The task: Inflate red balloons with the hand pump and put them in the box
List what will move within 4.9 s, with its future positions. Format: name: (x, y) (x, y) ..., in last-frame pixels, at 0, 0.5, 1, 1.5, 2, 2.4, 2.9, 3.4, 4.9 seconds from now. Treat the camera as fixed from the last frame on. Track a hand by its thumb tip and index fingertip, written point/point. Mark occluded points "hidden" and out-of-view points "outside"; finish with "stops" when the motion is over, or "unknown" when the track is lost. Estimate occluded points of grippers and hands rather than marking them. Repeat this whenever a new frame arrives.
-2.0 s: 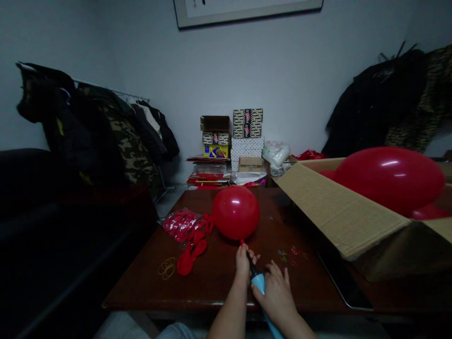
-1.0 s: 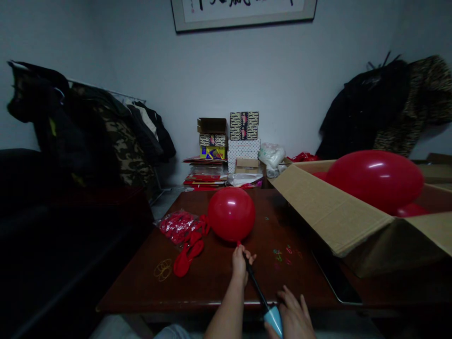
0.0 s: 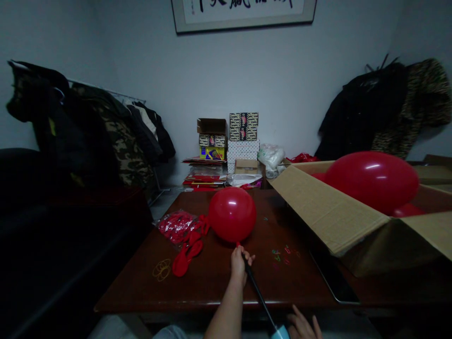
light blue hand pump: (264, 306) (272, 321) (258, 294) (263, 305) (269, 316) (256, 292) (263, 304) (271, 318) hidden

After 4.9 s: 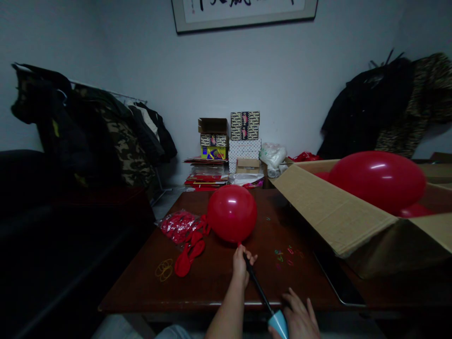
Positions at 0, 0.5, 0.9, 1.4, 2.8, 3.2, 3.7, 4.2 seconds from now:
light blue hand pump: hidden (260, 293) (268, 308) (277, 326) (288, 333) (265, 293) (267, 301) hidden

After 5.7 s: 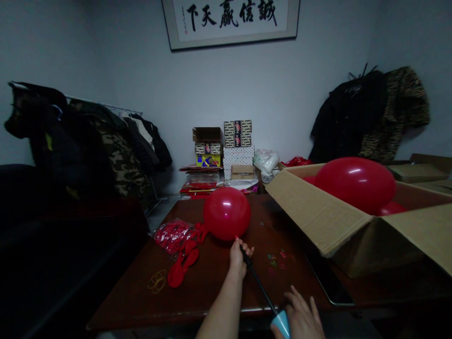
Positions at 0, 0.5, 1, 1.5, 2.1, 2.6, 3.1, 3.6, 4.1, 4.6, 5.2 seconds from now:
light blue hand pump: (281, 325) (255, 287) (272, 317) (281, 325) (253, 292) (277, 329) (276, 324) (254, 290) (265, 309) (279, 325) (254, 293)
right hand: (274, 321)/(279, 309) (249, 275)/(254, 268) (267, 316)/(273, 304) (275, 322)/(280, 311) (247, 280)/(253, 274) (272, 330)/(278, 319) (268, 320)/(274, 308) (248, 278)/(254, 273) (260, 305)/(266, 298) (270, 321)/(278, 311) (249, 280)/(255, 276)

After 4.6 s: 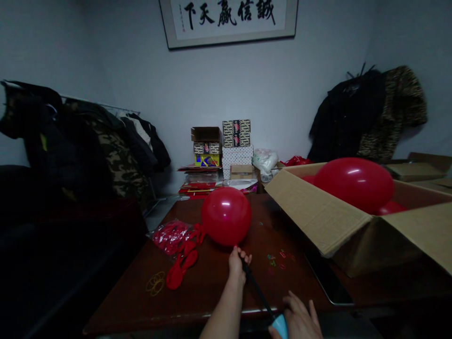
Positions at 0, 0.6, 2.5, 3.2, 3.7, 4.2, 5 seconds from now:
light blue hand pump: (280, 327) (254, 295) (275, 324) (250, 295) (256, 306) (262, 317) (268, 330)
right hand: (271, 323)/(278, 312) (249, 281)/(255, 277) (267, 320)/(276, 314) (245, 286)/(252, 282) unknown

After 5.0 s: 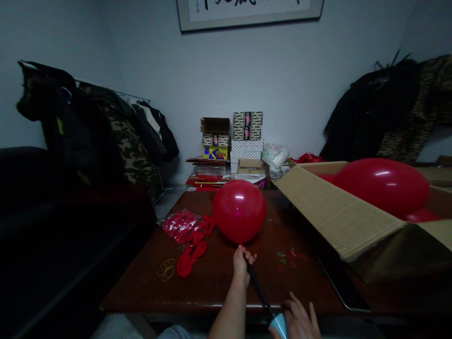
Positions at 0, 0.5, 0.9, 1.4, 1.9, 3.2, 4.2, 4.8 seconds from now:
light blue hand pump: (279, 326) (269, 304) (261, 289) (280, 325) (279, 323) hidden (268, 298) (284, 299)
left hand: (241, 243)/(245, 252) (241, 243)/(245, 252) (241, 242)/(245, 251) (241, 243)/(244, 253) (242, 244)/(245, 253) (242, 245)/(245, 254) (240, 243)/(243, 251) (234, 240)/(237, 246)

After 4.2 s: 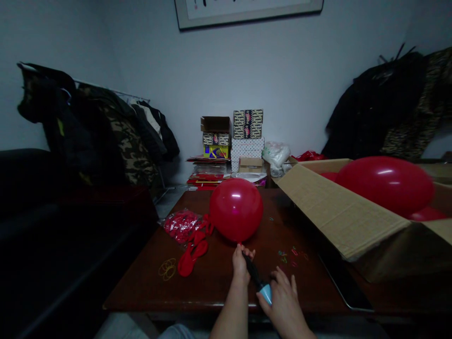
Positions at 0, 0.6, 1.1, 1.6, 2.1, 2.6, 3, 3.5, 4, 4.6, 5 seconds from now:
red balloon: (236, 210) (235, 209) (232, 210) (234, 211) (242, 211) (246, 212) (241, 211) (243, 212) (237, 205) (242, 208) (242, 209)
light blue hand pump: (268, 299) (284, 300) (269, 277) (273, 268) stops
small rubber band: hidden hidden hidden hidden hidden hidden hidden (273, 248) (257, 244) (254, 246) (252, 243)
left hand: (241, 242)/(244, 250) (234, 240)/(237, 245) (240, 245)/(243, 252) (239, 246)/(243, 252) (240, 246)/(243, 253) (240, 246)/(244, 254) (239, 246)/(243, 253) (244, 244)/(249, 252) (249, 241)/(253, 250) (249, 240)/(253, 249) (247, 238)/(253, 247)
right hand: (262, 291)/(267, 286) (271, 271)/(279, 271) (259, 248)/(270, 252) (282, 259)/(283, 255) (301, 268)/(296, 265) (297, 260)/(293, 258) (295, 256)/(291, 253) (274, 248)/(272, 249) (260, 243)/(256, 247) (257, 245)/(255, 246) (256, 248)/(253, 243)

